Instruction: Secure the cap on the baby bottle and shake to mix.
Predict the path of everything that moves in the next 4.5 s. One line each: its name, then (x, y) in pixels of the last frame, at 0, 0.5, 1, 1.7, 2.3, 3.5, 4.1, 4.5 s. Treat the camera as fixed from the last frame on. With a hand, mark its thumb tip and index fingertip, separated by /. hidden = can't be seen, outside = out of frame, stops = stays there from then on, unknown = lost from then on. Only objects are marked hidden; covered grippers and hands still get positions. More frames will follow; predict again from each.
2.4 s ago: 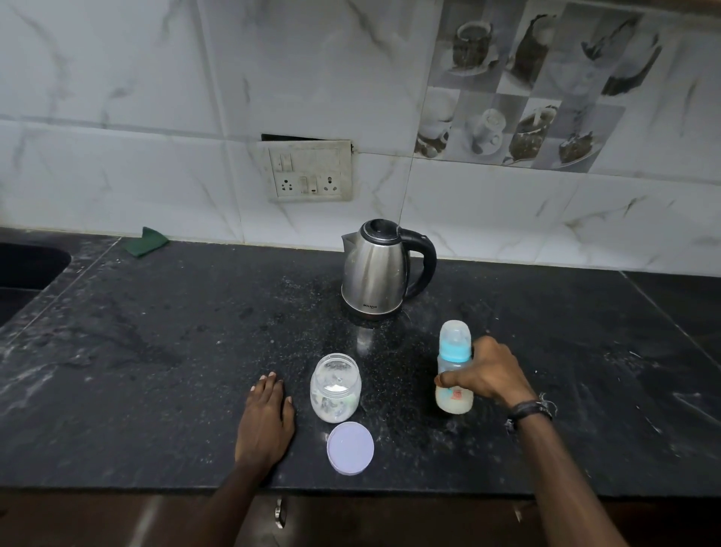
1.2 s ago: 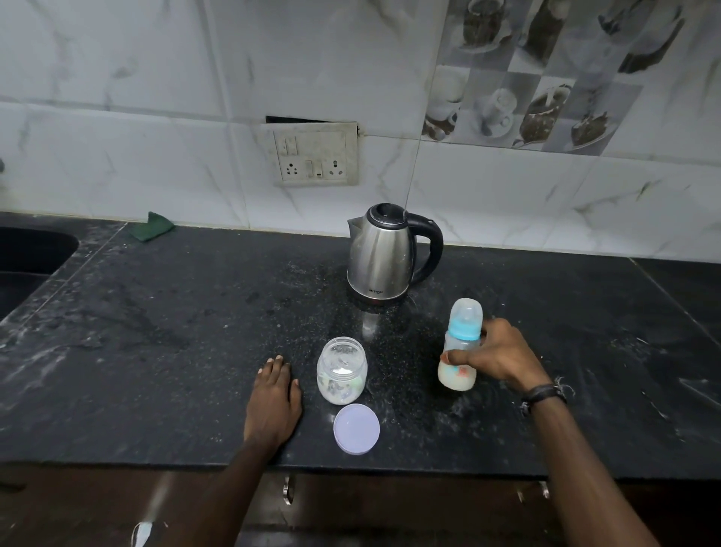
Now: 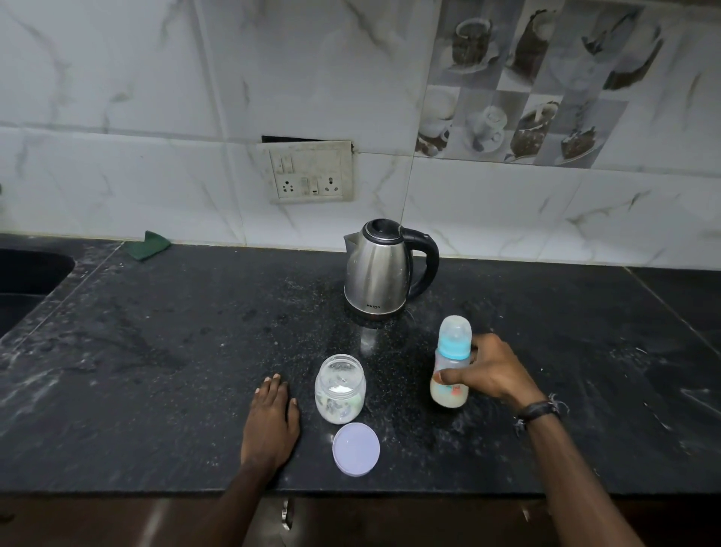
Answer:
right hand: (435, 380)/(451, 361) (437, 384)/(453, 368) (438, 380)/(462, 366) (437, 375)/(461, 357) (439, 379)/(464, 358) (435, 389)/(455, 374) (441, 394)/(452, 377) (444, 369)/(445, 353)

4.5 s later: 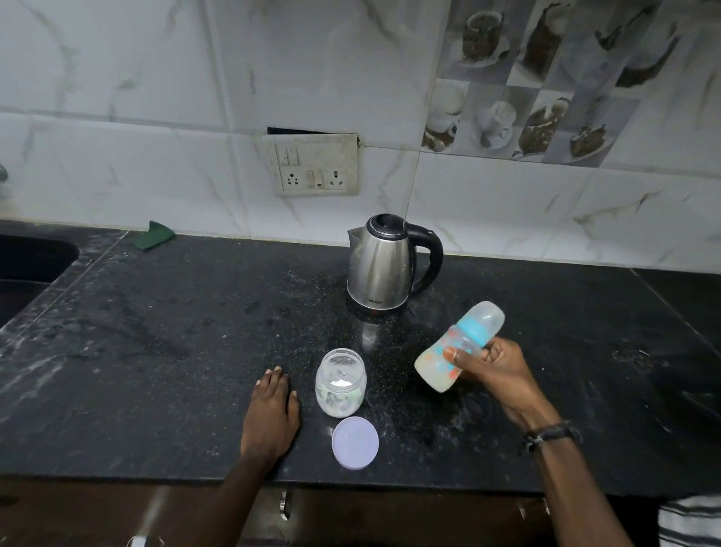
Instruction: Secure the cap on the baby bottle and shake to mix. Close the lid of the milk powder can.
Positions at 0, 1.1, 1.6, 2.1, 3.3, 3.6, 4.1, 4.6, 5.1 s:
baby bottle with blue collar: (458, 346) (452, 356) (459, 349) (457, 348) (427, 288) (414, 296) (410, 309) stops
left hand: (293, 394)/(285, 389) (292, 394)/(285, 388) (292, 394)/(285, 389) (292, 395)/(285, 390) (293, 394)/(285, 387) (291, 393)/(284, 383) (293, 394)/(286, 383) (291, 386)/(286, 374) (330, 390)/(304, 359)
right hand: (446, 365)/(447, 349) (445, 364)/(442, 346) (447, 357)/(448, 344) (446, 355)/(447, 346) (409, 299)/(433, 282) (398, 306)/(420, 294) (392, 323)/(415, 311) (385, 376)/(401, 367) (327, 460)/(361, 423)

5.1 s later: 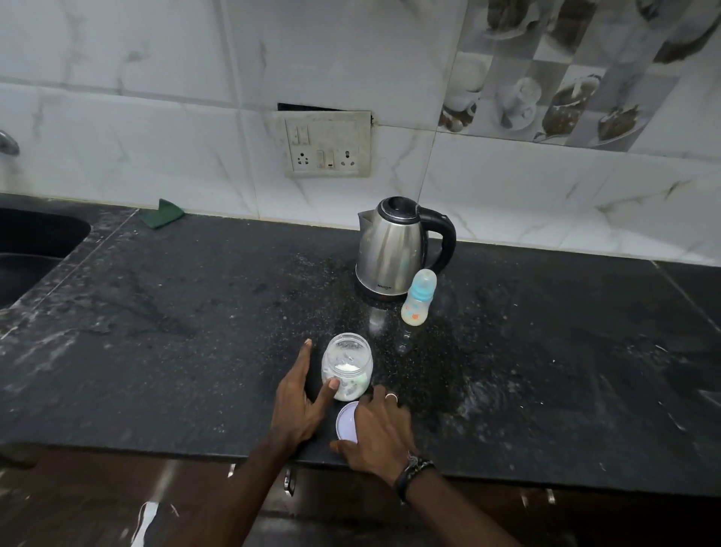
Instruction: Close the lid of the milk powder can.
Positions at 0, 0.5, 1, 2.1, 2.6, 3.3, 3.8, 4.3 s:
clear milk powder jar: (347, 369) (347, 367) (342, 377) (346, 377) (343, 379) (354, 352) (370, 311) (368, 306)
round lavender jar lid: (353, 424) (403, 340) (348, 352) (345, 352) (341, 353) (354, 329) (369, 291) (368, 286)
left hand: (336, 374)/(311, 342) (363, 394)/(314, 338) (368, 392)/(329, 347) (367, 393)/(334, 347) (369, 389)/(327, 350) (377, 367)/(340, 328) (387, 325)/(352, 294) (386, 319)/(336, 289)
right hand: (331, 442)/(366, 407) (384, 351)/(407, 334) (352, 374)/(335, 326) (343, 363)/(337, 327) (336, 369)/(340, 338) (398, 345)/(393, 352) (410, 351)/(405, 358) (411, 351)/(406, 352)

